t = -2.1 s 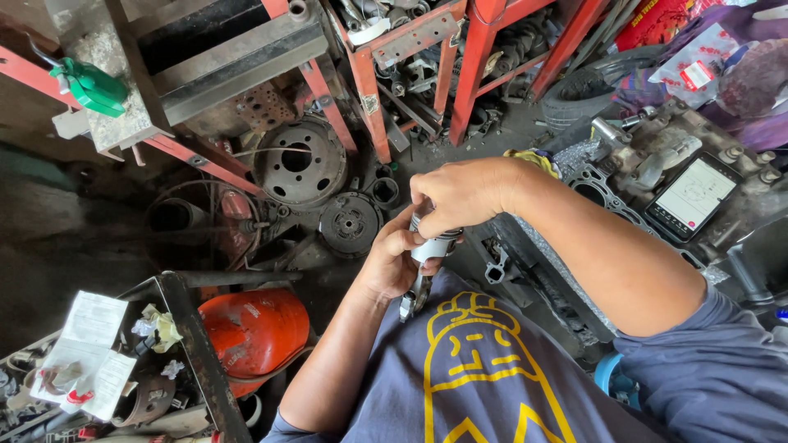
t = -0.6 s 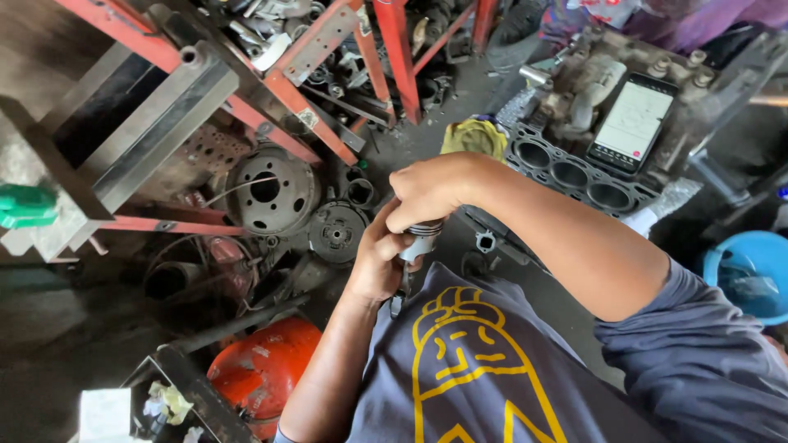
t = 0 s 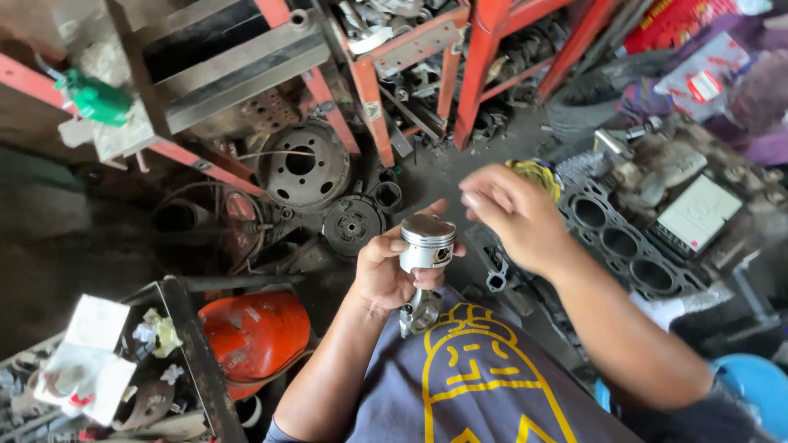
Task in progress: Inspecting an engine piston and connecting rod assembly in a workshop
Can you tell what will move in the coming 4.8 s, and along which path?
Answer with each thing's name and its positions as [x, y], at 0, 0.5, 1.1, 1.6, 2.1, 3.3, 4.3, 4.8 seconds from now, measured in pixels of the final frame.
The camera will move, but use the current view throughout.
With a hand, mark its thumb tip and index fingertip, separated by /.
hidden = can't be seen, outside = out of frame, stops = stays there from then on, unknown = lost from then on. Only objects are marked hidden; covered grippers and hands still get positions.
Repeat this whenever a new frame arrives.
silver piston with connecting rod: [426, 249] [389, 243] [406, 232] [421, 244] [479, 248] [664, 287] [627, 294] [623, 292]
left hand: [401, 253]/[448, 204] [353, 250]/[426, 192] [384, 251]/[417, 174] [401, 261]/[435, 178] [452, 254]/[511, 208] [654, 269]/[699, 294] [653, 265]/[637, 341] [629, 286]/[650, 297]
right hand: [472, 203]/[461, 188] [429, 257]/[425, 219] [436, 246]/[437, 212] [447, 259]/[457, 228] [513, 268]/[519, 236] [706, 332]/[694, 307] [601, 324]/[619, 331] [615, 316]/[641, 331]

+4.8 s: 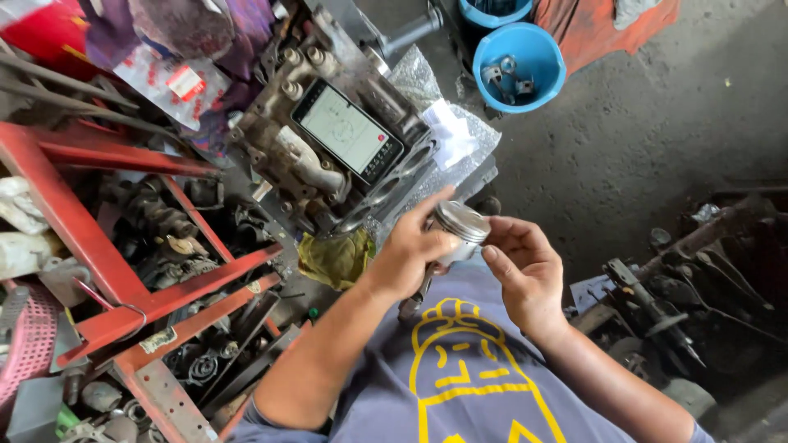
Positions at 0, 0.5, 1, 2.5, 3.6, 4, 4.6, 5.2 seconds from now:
silver piston with connecting rod: [457, 236] [449, 211] [467, 219] [475, 251] [464, 240] [458, 234] [452, 239] [447, 236]
left hand: [454, 246]/[454, 192] [452, 220]/[431, 169] [444, 223]/[488, 171] [475, 256]/[486, 224] [482, 261]/[428, 186] [479, 262]/[421, 185] [477, 258]/[405, 178] [469, 258]/[406, 179]
right hand: [487, 252]/[497, 218] [488, 249]/[494, 208] [534, 213]/[515, 155] [493, 255]/[440, 217] [438, 216]/[472, 198] [461, 244]/[434, 177] [449, 232]/[425, 178] [445, 231]/[423, 180]

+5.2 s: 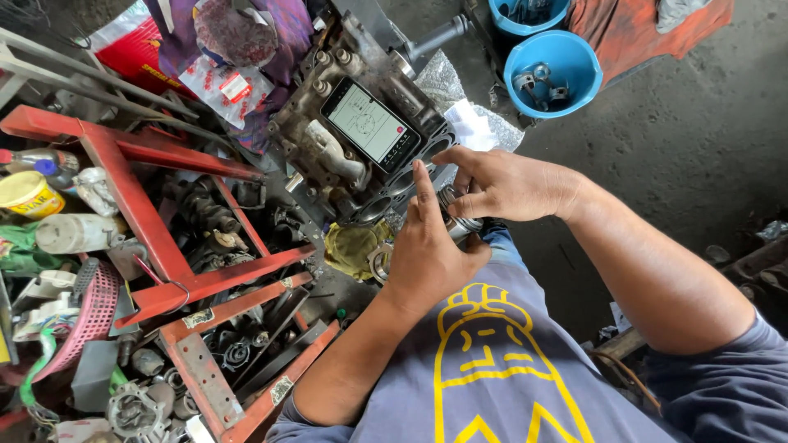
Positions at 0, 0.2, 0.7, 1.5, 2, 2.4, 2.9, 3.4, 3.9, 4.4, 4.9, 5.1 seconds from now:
silver piston with connecting rod: [454, 218] [455, 216] [444, 214] [420, 244] [417, 254] [420, 256] [414, 263] [383, 281] [378, 286] [378, 288] [379, 270] [379, 268]
left hand: [476, 241]/[415, 161] [475, 240]/[415, 160] [463, 238]/[410, 160] [424, 273]/[411, 210] [421, 284]/[411, 218] [422, 286]/[419, 217] [395, 285]/[421, 220] [337, 302]/[398, 235] [336, 287]/[405, 251] [338, 282]/[408, 229] [337, 271]/[405, 229] [338, 272]/[402, 228]
right hand: [450, 210]/[435, 166] [449, 208]/[434, 165] [465, 186]/[441, 154] [435, 276]/[399, 212] [444, 285]/[400, 222] [454, 286]/[403, 226] [442, 296]/[393, 241] [427, 268]/[373, 239] [424, 307]/[368, 229] [409, 312]/[357, 233] [408, 273]/[358, 211] [408, 270]/[358, 205]

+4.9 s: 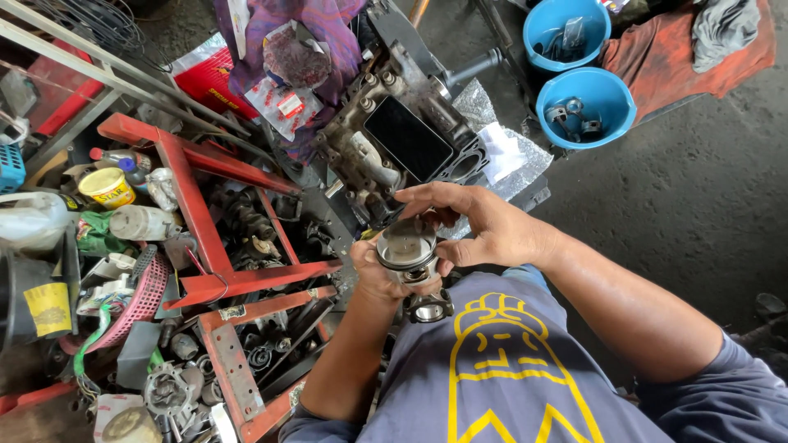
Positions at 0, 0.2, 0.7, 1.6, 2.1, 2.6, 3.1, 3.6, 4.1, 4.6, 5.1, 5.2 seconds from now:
silver piston with connecting rod: [409, 256] [409, 255] [413, 251] [400, 245] [377, 247] [368, 271] [447, 295] [539, 319] [573, 319] [594, 331] [602, 346] [606, 351]
left hand: [369, 259]/[435, 225] [370, 260]/[433, 223] [373, 255]/[436, 223] [360, 250]/[428, 216] [338, 258]/[405, 215] [328, 271]/[398, 240] [406, 301]/[469, 263] [498, 330]/[556, 283] [534, 331]/[591, 283] [551, 344]/[615, 294] [560, 356]/[632, 308] [562, 360]/[642, 312]
right hand: [436, 253]/[395, 197] [436, 251]/[395, 192] [439, 249]/[393, 187] [437, 235]/[384, 179] [507, 256]/[485, 224] [583, 320]/[581, 307] [615, 312]/[604, 296] [695, 334]/[683, 317] [698, 325]/[683, 307] [707, 322]/[692, 305] [714, 322]/[698, 305] [714, 322]/[699, 305]

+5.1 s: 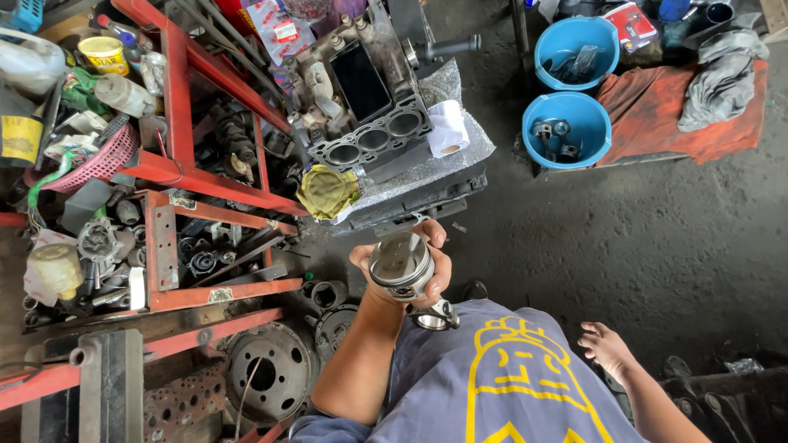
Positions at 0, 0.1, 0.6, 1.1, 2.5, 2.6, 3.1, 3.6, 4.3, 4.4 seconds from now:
silver piston with connecting rod: [403, 267] [403, 271] [399, 275] [383, 263] [336, 231] [338, 234] [358, 231] [373, 236] [397, 235] [397, 236]
left hand: [370, 266]/[435, 245] [370, 269]/[438, 248] [367, 269]/[438, 254] [353, 259]/[424, 244] [305, 226]/[403, 210] [307, 229]/[405, 211] [323, 233]/[418, 189] [334, 242]/[420, 189] [392, 241]/[383, 194] [397, 238]/[380, 195]
right hand: [581, 340]/[578, 325] [580, 340]/[579, 325] [576, 338]/[575, 324] [566, 334]/[566, 320] [540, 314]/[547, 302] [541, 314]/[548, 302] [546, 312]/[553, 300] [525, 276]/[525, 265] [463, 265]/[442, 233] [441, 284]/[415, 243]

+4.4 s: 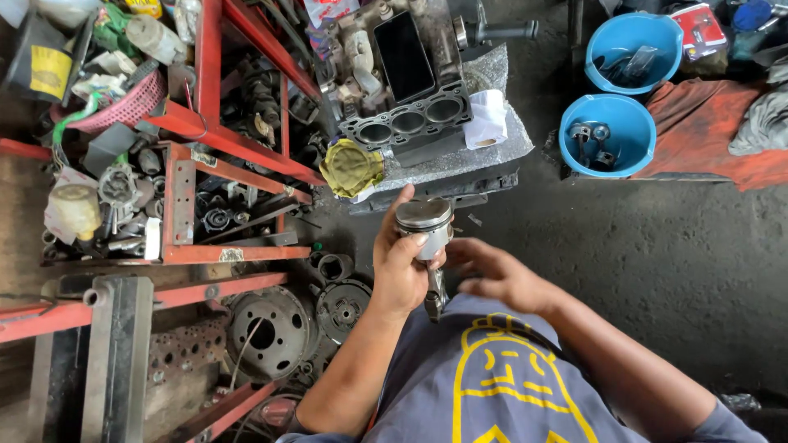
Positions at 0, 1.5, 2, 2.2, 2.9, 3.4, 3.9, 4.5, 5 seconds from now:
silver piston with connecting rod: [425, 234] [331, 160] [286, 122] [287, 118] [323, 99] [329, 97] [315, 91] [319, 86] [323, 92]
left hand: [425, 237]/[413, 188] [319, 168]/[307, 136] [257, 130]/[246, 105] [248, 115]/[240, 95] [286, 87]/[281, 74] [339, 102]/[302, 86] [343, 100]/[296, 96] [351, 96]/[303, 94] [353, 97]/[306, 94]
right hand: [462, 289]/[440, 241] [348, 240]/[336, 199] [315, 200]/[302, 152] [322, 195]/[319, 162] [361, 181]/[348, 131] [361, 175]/[340, 123] [324, 76]/[323, 64] [321, 66]/[322, 58] [332, 76]/[335, 68]

